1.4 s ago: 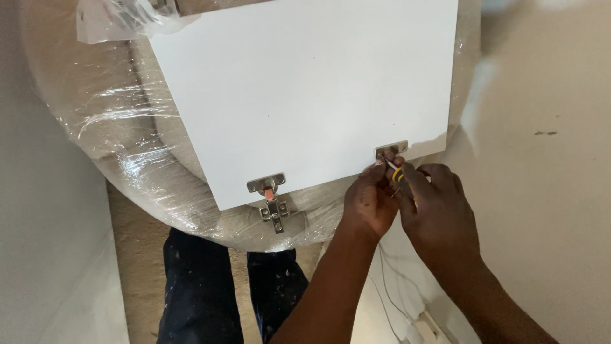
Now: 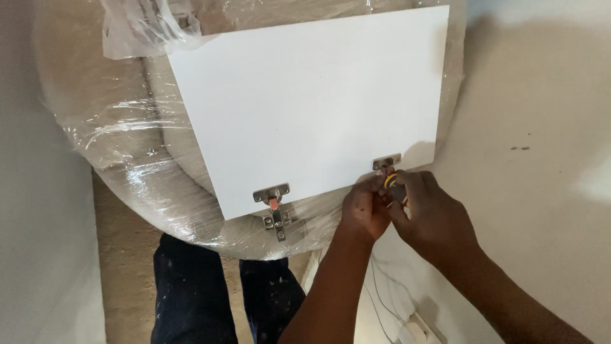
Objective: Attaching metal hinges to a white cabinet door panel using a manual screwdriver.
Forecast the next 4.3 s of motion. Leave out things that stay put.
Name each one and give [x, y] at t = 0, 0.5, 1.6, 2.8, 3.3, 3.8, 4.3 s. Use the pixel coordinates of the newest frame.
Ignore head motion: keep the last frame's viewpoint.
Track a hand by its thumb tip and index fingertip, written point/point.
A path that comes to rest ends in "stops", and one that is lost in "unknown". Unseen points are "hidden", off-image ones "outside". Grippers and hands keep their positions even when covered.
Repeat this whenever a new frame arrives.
yellow and black screwdriver: [393, 183] [392, 184] [402, 187] [395, 183] [400, 178] [396, 176] [393, 169]
left hand: [384, 171]/[392, 168] [386, 166]/[399, 164] [406, 174]/[413, 169] [365, 161]/[372, 144] [374, 169]/[374, 166] [367, 173]/[371, 167] [369, 175]/[372, 168]
right hand: [396, 202]/[401, 181] [393, 185]/[400, 185] [396, 177]/[405, 194] [384, 174]/[389, 191] [395, 171]/[392, 171] [389, 168]/[391, 179] [391, 162]/[392, 183]

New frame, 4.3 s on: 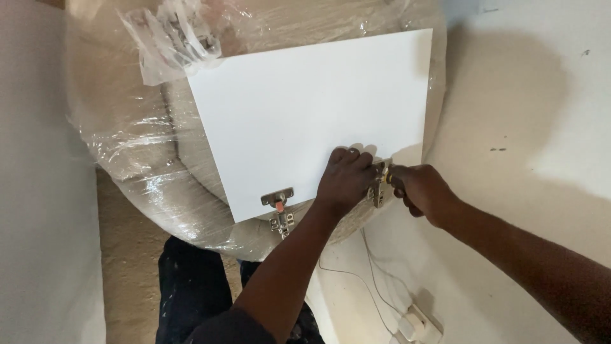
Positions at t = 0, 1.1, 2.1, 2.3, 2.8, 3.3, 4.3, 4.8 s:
right hand: [389, 169]/[390, 187] [379, 187]/[389, 174] [371, 172]/[396, 173] [390, 192]/[400, 192] [392, 195]/[401, 188] [398, 195]/[401, 189] [393, 199]/[398, 186] [379, 188]/[393, 179]

